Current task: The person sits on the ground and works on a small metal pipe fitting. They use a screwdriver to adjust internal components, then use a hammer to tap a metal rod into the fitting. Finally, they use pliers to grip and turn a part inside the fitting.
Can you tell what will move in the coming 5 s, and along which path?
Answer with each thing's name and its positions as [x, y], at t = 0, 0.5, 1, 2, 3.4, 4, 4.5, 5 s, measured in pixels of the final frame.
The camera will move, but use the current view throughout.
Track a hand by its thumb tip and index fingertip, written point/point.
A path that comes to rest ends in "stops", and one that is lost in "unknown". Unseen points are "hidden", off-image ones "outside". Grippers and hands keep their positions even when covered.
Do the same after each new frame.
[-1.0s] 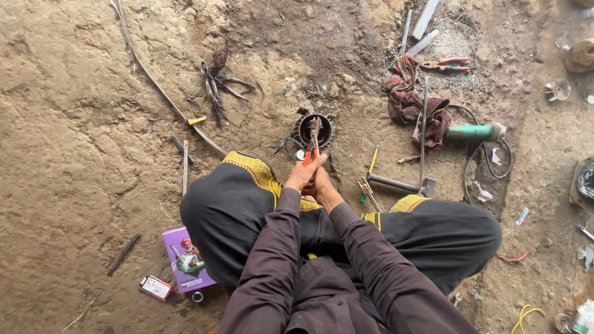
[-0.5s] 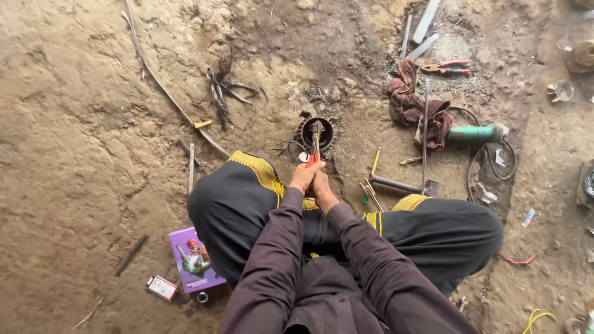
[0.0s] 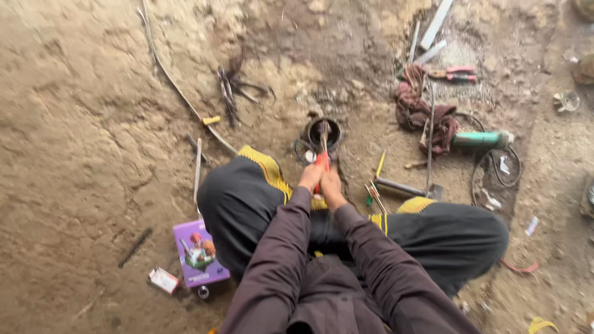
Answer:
red-handled metal snips: [323, 152] [337, 149] [342, 153] [348, 147] [478, 186] stops
left hand: [326, 147]/[333, 161] [321, 153]/[325, 169] [311, 166]/[326, 180] [328, 148]/[336, 173] [351, 170]/[345, 159] [352, 272]/[338, 246] [588, 240]/[539, 206] outside
right hand: [318, 152]/[320, 162] [336, 157]/[343, 167] [369, 176]/[360, 196] [411, 214]/[373, 218] [420, 178]/[419, 167] outside outside outside

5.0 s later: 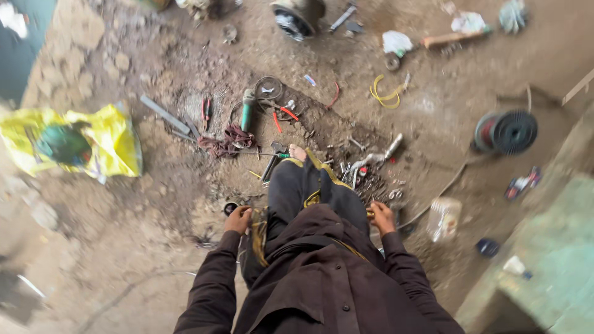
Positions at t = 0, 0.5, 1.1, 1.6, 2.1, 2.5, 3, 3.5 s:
red-handled metal snips: [278, 110] [278, 110] [279, 111] [324, 111] [513, 87] [529, 58] [549, 59] outside
left hand: [255, 201]/[253, 197] [310, 178]/[302, 175] [326, 170]/[314, 167] [316, 176]/[307, 173] [369, 86]/[368, 80] [547, 65]/[531, 68] [588, 49]/[575, 51] outside
right hand: [369, 195]/[365, 194] [313, 126]/[314, 127] [265, 126]/[274, 127] [328, 100]/[329, 111] [515, 77]/[500, 88] [528, 59]/[504, 66] [578, 57]/[537, 59] outside

